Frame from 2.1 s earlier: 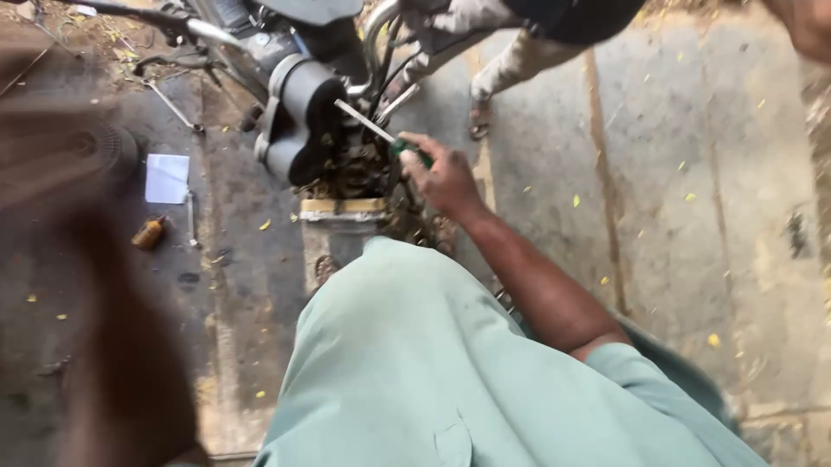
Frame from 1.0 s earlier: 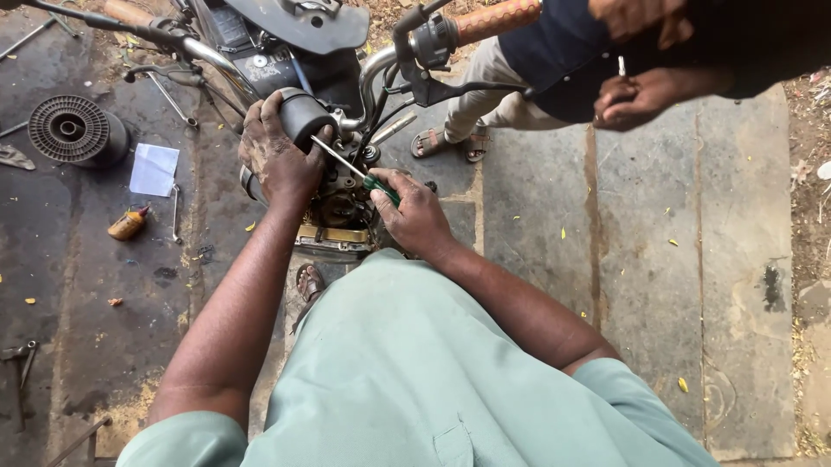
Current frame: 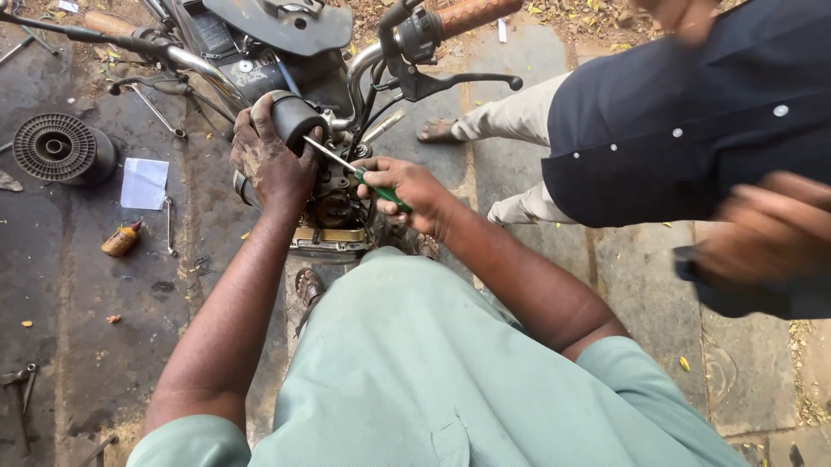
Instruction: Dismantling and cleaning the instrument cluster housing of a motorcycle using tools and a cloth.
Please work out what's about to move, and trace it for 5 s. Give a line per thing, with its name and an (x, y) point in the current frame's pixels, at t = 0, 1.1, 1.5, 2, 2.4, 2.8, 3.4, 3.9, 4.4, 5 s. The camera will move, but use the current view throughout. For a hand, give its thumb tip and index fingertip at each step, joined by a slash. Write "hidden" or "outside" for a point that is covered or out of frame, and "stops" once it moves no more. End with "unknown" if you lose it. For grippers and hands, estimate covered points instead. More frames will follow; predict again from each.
green-handled screwdriver: (358, 174) (355, 165) (355, 157) (354, 159) (357, 158) (361, 156) (363, 159) (365, 159) (364, 166) (357, 207)
left hand: (319, 134)/(266, 95) (316, 136)/(264, 90) (314, 134)/(264, 85) (311, 134)/(264, 84) (310, 132)/(262, 83) (309, 137)/(314, 116) (311, 130)/(313, 125) (311, 134)/(314, 129) (310, 134)/(312, 131) (227, 144)/(230, 145)
right hand: (368, 174)/(356, 167) (370, 181)/(370, 164) (367, 176)/(376, 159) (369, 180)/(374, 162) (373, 174)/(382, 158) (377, 174)/(377, 164) (377, 171)/(396, 127) (375, 181)/(408, 130) (370, 191)/(397, 146) (388, 217)/(375, 204)

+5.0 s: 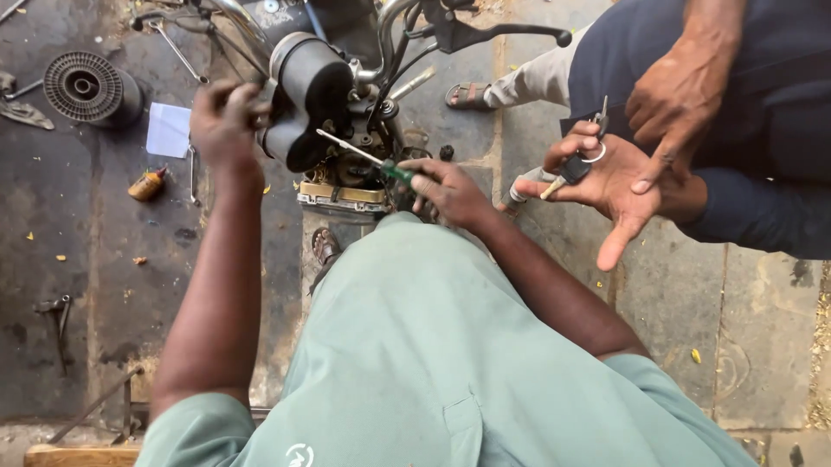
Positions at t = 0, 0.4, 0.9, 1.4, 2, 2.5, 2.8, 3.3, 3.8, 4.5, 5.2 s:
green-handled screwdriver: (382, 165) (361, 194) (358, 195) (357, 202) (355, 204) (350, 205) (347, 206) (343, 215) (340, 218) (345, 218) (347, 218)
black instrument cluster housing: (305, 101) (305, 101) (312, 107) (309, 110) (323, 105) (321, 102) (306, 114) stops
left hand: (252, 93)/(254, 94) (283, 174)/(253, 137) (322, 176)/(260, 132) (320, 175)/(263, 132) (323, 173)/(270, 130) (319, 172)/(266, 141) (319, 177)/(326, 191) stops
right hand: (414, 176)/(401, 163) (379, 200)/(377, 192) (375, 205)/(373, 197) (374, 204)/(366, 205) (355, 199)/(355, 186) (346, 217)/(351, 207) (335, 215)/(346, 214) (335, 224)/(341, 219) (340, 224)/(337, 228) (353, 227)/(344, 218) (347, 245)/(354, 235)

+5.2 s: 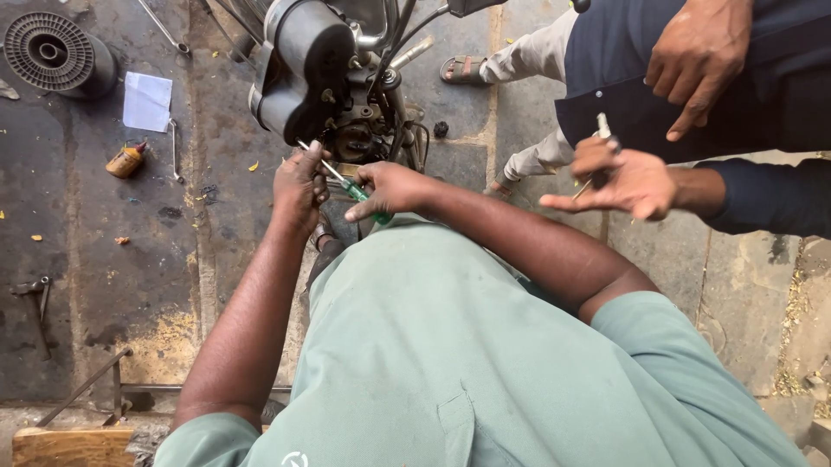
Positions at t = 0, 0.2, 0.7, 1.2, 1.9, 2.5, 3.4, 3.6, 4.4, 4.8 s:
green-handled screwdriver: (347, 184) (343, 184) (342, 185) (343, 184) (329, 196) (346, 191) (344, 187) (349, 182) (397, 81) (381, 68)
left hand: (309, 144)/(322, 155) (307, 145)/(321, 156) (293, 141)/(310, 152) (289, 142)/(307, 147) (288, 148)/(305, 153) (293, 148)/(307, 148) (295, 144)/(309, 146) (295, 142)/(309, 145) (277, 73)/(262, 69) (321, 65)/outside
right hand: (349, 213)/(353, 202) (346, 199)/(345, 205) (348, 193)/(337, 194) (343, 206)/(336, 197) (349, 206)/(333, 196) (336, 203)/(340, 194) (343, 187)/(336, 186) (347, 196)/(341, 181) (410, 100)/(399, 76) (391, 87)/(381, 60)

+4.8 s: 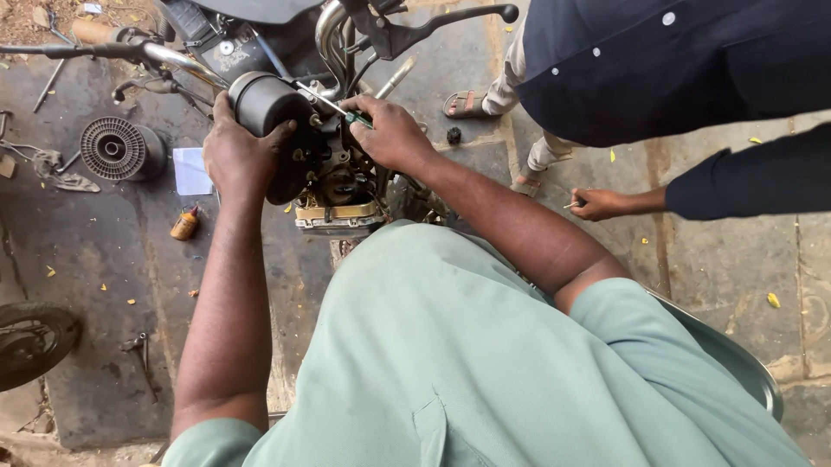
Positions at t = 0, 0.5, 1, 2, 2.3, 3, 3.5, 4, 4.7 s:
green-handled screwdriver: (345, 114) (346, 117) (346, 118) (338, 107) (336, 106) (330, 99) (344, 112) (335, 103) (336, 100)
black instrument cluster housing: (271, 132) (271, 130) (272, 132) (270, 128) (267, 124) (267, 115) (271, 124) stops
left hand: (292, 129)/(217, 95) (294, 132)/(218, 94) (293, 133)/(221, 93) (290, 131)/(224, 91) (284, 127)/(216, 87) (284, 116)/(215, 78) (279, 124)/(216, 89) (282, 119)/(213, 75) (281, 124)/(215, 80)
right hand: (359, 129)/(345, 106) (361, 134)/(347, 114) (359, 133)/(346, 113) (345, 122)/(340, 103) (344, 125)/(341, 97) (350, 100)/(344, 101) (340, 130)/(348, 121) (345, 115)/(357, 95) (352, 109)/(366, 78)

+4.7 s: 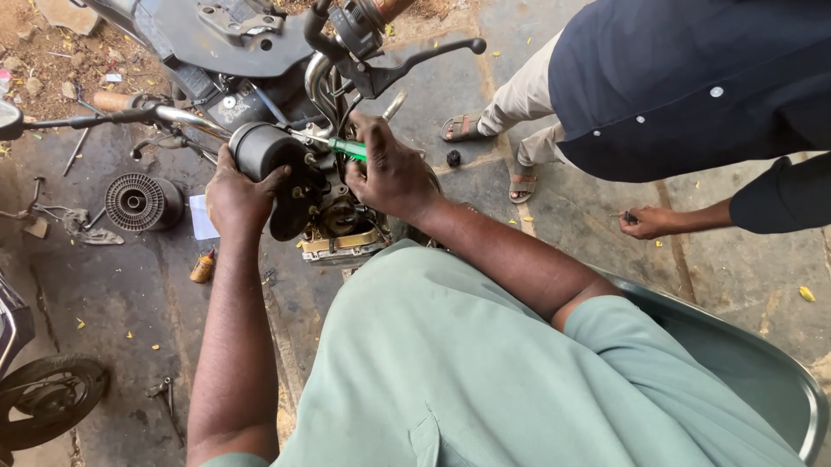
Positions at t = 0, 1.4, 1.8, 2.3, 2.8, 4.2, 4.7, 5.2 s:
green-handled screwdriver: (331, 144) (344, 145) (343, 149) (386, 150) (422, 163) (393, 197) (367, 188) (364, 195)
black instrument cluster housing: (271, 176) (284, 187) (283, 193) (287, 191) (304, 193) hidden (312, 147) (315, 140)
left hand: (288, 172)/(222, 145) (287, 114)/(296, 109) (293, 139)/(300, 141) (291, 137)/(297, 139) (292, 145)/(288, 138) unknown
right hand: (347, 149)/(355, 119) (362, 153)/(366, 129) (361, 159)/(364, 137) (406, 160)/(406, 144) (451, 167)/(446, 154) (407, 208)/(408, 191) (379, 196)/(384, 188) (374, 200)/(367, 198)

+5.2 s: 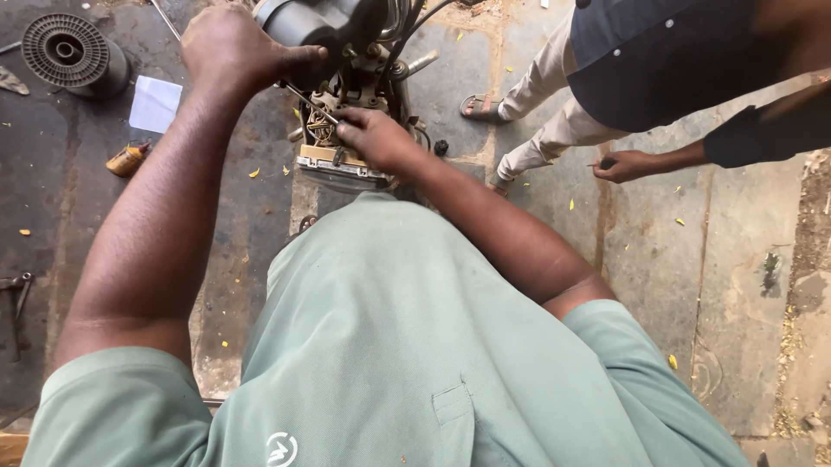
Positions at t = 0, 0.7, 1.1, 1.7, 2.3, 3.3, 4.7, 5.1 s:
green-handled screwdriver: (331, 118) (342, 112) (337, 113) (341, 123) (340, 132) (333, 130) (342, 138) (345, 143)
black instrument cluster housing: (316, 31) (326, 16) (316, 9) (313, 12) (312, 16) (313, 24) (325, 32) (319, 26)
left hand: (317, 58)/(250, 38) (317, 50)/(250, 53) (311, 46)/(246, 49) (314, 53)/(244, 49) (314, 59)/(240, 51) (277, 49)/(252, 47) (269, 78)/(286, 95) (274, 95)/(282, 104)
right hand: (340, 129)/(330, 125) (352, 123)/(347, 96) (343, 115)/(340, 99) (335, 122)/(333, 121) (335, 124)/(333, 126) (332, 130)/(333, 128) (340, 134)/(339, 135) (330, 145)/(333, 138)

